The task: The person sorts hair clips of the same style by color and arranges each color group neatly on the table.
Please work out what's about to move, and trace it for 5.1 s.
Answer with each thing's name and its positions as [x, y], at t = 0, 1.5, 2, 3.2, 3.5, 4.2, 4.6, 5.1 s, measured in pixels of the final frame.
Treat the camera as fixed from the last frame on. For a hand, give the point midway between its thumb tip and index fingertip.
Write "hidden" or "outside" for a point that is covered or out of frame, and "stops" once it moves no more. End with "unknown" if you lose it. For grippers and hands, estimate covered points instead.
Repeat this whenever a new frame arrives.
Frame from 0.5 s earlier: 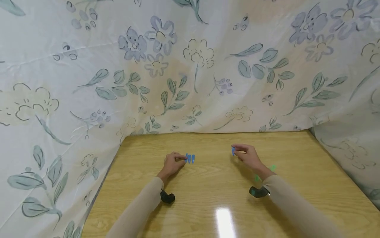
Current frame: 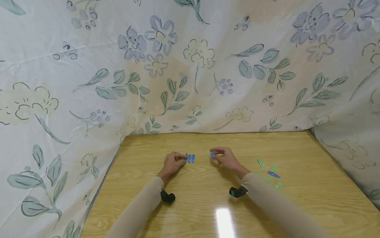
blue hair clip: [212, 155] [197, 159] stops
right hand: [213, 153] [197, 159] [197, 159] [207, 157] [215, 158] [243, 159] [255, 161] [270, 164]

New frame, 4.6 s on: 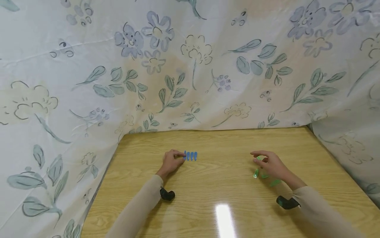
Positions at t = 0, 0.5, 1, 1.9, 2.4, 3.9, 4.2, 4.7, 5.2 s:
blue hair clip: [271, 170] [271, 170] [271, 170] [271, 169] [267, 162] [227, 158] [221, 157] [213, 157] [205, 156]
right hand: [254, 157] [268, 159] [275, 171] [270, 168] [266, 161] [228, 157] [221, 157] [214, 157] [206, 156]

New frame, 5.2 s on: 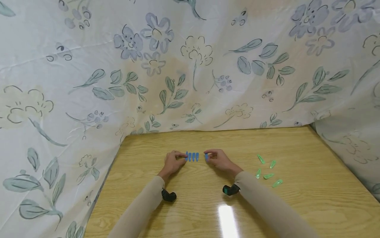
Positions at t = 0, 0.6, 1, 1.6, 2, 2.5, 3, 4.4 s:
right hand: [207, 157] [202, 158] [202, 158] [201, 157] [201, 158] [209, 153] [225, 149] [262, 149]

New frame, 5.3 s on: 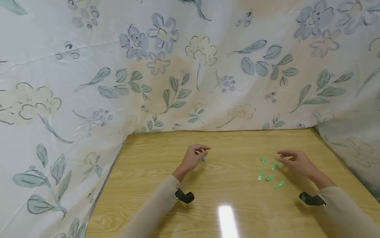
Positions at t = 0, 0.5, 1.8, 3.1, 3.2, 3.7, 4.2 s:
green hair clip: [261, 175] [261, 175] [261, 175] [260, 174] [258, 173] [238, 165] [207, 163]
left hand: [210, 150] [235, 159] [265, 174] [264, 176] [262, 173] [241, 164] [209, 163]
right hand: [280, 156] [284, 161] [277, 164] stops

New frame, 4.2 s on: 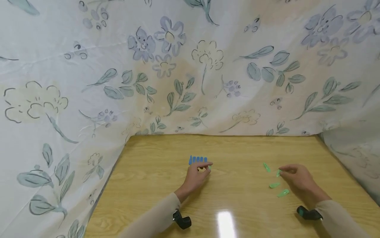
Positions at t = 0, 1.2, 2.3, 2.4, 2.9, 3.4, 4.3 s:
green hair clip: [210, 168] [188, 174] stops
green hair clip: [278, 173] [278, 173] [279, 172] [279, 172] [279, 170] [270, 164] [244, 158]
left hand: [213, 167] [189, 174] stops
right hand: [281, 172] [282, 171] [279, 172] [279, 172] [279, 170] [272, 163] [246, 158]

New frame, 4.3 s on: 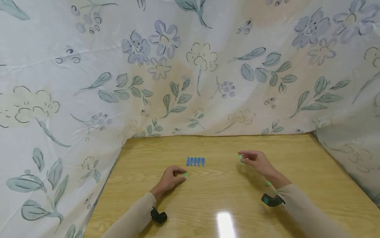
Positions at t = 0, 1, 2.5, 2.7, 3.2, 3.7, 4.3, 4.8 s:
green hair clip: [240, 157] [214, 165] [190, 173] stops
right hand: [242, 157] [215, 165] [190, 174] [189, 175] [189, 175] [190, 175] [190, 175] [199, 173]

